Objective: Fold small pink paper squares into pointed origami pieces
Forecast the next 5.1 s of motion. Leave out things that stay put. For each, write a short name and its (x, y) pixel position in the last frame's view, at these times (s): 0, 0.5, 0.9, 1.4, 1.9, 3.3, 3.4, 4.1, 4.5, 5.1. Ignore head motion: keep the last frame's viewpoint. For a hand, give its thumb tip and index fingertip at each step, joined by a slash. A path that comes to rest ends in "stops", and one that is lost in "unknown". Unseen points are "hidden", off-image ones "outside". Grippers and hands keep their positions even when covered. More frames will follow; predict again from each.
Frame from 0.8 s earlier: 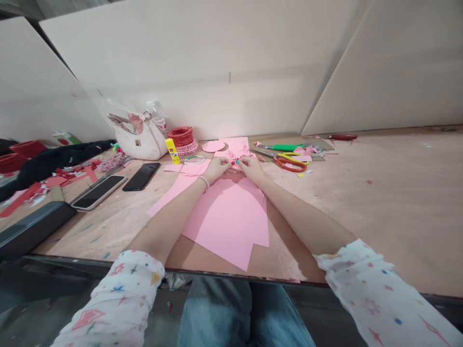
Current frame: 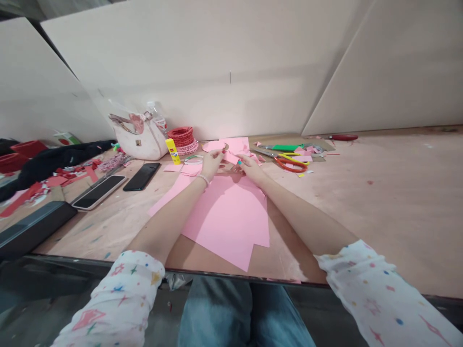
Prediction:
small pink paper square: (231, 158) (234, 164) (238, 168) (233, 155) (232, 166) (236, 164) (235, 164) (241, 167) (239, 170) (239, 170)
left hand: (225, 151)/(226, 153) (235, 162)/(236, 163) (236, 161)/(238, 164) (227, 152)/(227, 156) (233, 161)/(231, 167) (235, 164)/(236, 166) (236, 163)/(237, 166) (240, 167)/(244, 170) (239, 169)/(245, 170) (234, 168)/(239, 169)
right hand: (238, 163)/(233, 156) (239, 163)/(237, 165) (241, 163)/(244, 168) (247, 160)/(247, 165) (234, 165)/(234, 166) (241, 162)/(239, 164) (240, 166)/(240, 165) (243, 166)/(245, 163) (240, 166)/(242, 169) (244, 171)/(241, 175)

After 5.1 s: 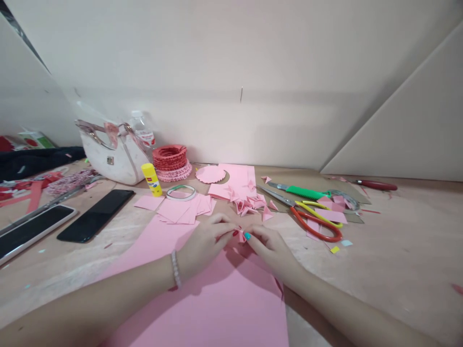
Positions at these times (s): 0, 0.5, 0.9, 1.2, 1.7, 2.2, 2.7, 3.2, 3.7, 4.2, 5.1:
small pink paper square: (241, 235) (244, 238) (240, 231) (242, 233) (243, 234) (243, 232) (243, 234) (244, 236) (244, 237) (243, 247) (243, 253)
left hand: (233, 231)/(241, 232) (234, 236)/(245, 236) (235, 229)/(243, 230) (239, 233)/(244, 239) (240, 234)/(244, 244) (240, 234)/(241, 246) (239, 232)/(239, 246) (243, 235)/(238, 248) (241, 238)/(239, 250) (241, 240)/(237, 262) (243, 243)/(239, 264)
right hand: (248, 236)/(243, 244) (249, 244)/(253, 252) (243, 237)/(238, 231) (245, 232)/(240, 231) (244, 231)/(243, 234) (244, 231)/(242, 235) (249, 228)/(245, 234) (253, 229)/(249, 237) (250, 231)/(245, 237) (248, 240)/(241, 247) (241, 238)/(235, 233)

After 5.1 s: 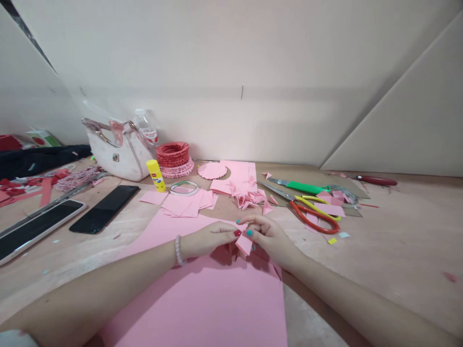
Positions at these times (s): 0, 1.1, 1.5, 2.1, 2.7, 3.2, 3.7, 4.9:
left hand: (244, 232)/(240, 252) (234, 242)/(238, 247) (231, 244)/(230, 247) (232, 240)/(237, 243) (232, 236)/(243, 243) (234, 234)/(231, 248) (243, 234)/(233, 249) (241, 236)/(232, 251)
right hand: (242, 228)/(237, 224) (246, 243)/(233, 223) (250, 243)/(236, 221) (248, 236)/(238, 218) (242, 247)/(232, 228) (247, 235)/(241, 239) (245, 241)/(242, 234) (245, 237)/(244, 236)

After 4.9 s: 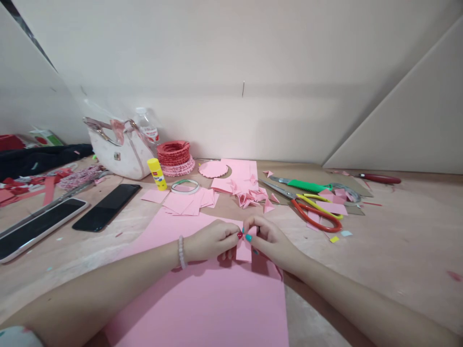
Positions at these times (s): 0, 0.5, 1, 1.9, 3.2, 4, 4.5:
small pink paper square: (244, 244) (245, 242) (243, 242) (245, 245) (244, 224) stops
left hand: (242, 235)/(234, 250) (245, 232)/(236, 246) (243, 233)/(235, 246) (241, 240)/(234, 248) (243, 232)/(240, 244) stops

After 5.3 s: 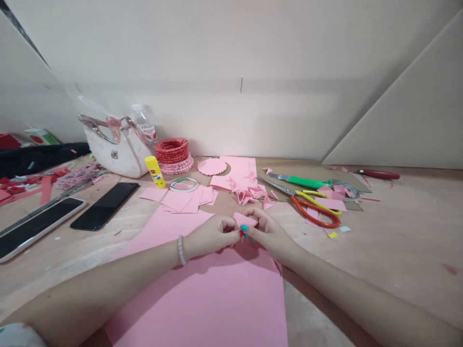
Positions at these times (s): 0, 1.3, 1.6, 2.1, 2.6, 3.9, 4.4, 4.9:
small pink paper square: (244, 223) (239, 217) (239, 222) (242, 234) (238, 233) stops
left hand: (240, 236)/(238, 243) (231, 225)/(228, 232) (233, 219)/(229, 238) (240, 229)/(233, 244) (240, 224)/(234, 237) (239, 219)/(232, 233) (241, 220)/(233, 234) (242, 222)/(233, 236)
right hand: (241, 226)/(242, 221) (253, 224)/(246, 208) (245, 223)/(235, 225) (243, 227)/(247, 243) (241, 226)/(244, 241) (247, 225)/(249, 238) (245, 225)/(251, 239) (244, 230)/(247, 240)

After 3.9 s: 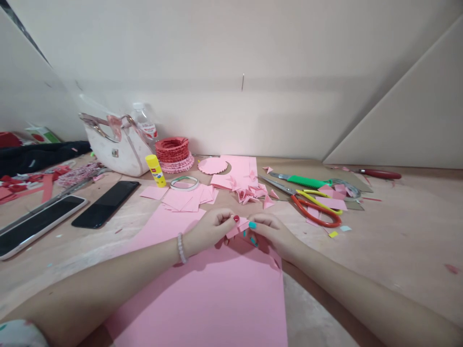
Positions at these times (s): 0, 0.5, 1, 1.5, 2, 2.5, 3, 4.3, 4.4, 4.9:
left hand: (240, 217)/(233, 231) (241, 218)/(233, 232) (242, 221)/(234, 234) (241, 220)/(233, 233) (240, 219)/(232, 232) (240, 219)/(232, 232) (240, 219)/(232, 232) (239, 217)/(231, 230) (240, 218)/(233, 230) (246, 227)/(237, 235)
right hand: (247, 224)/(250, 236) (245, 224)/(252, 238) (245, 228)/(248, 239) (245, 222)/(253, 238) (246, 225)/(249, 236) (245, 224)/(250, 238) (244, 225)/(251, 239) (247, 226)/(241, 227) (246, 225)/(240, 226) (245, 222)/(244, 219)

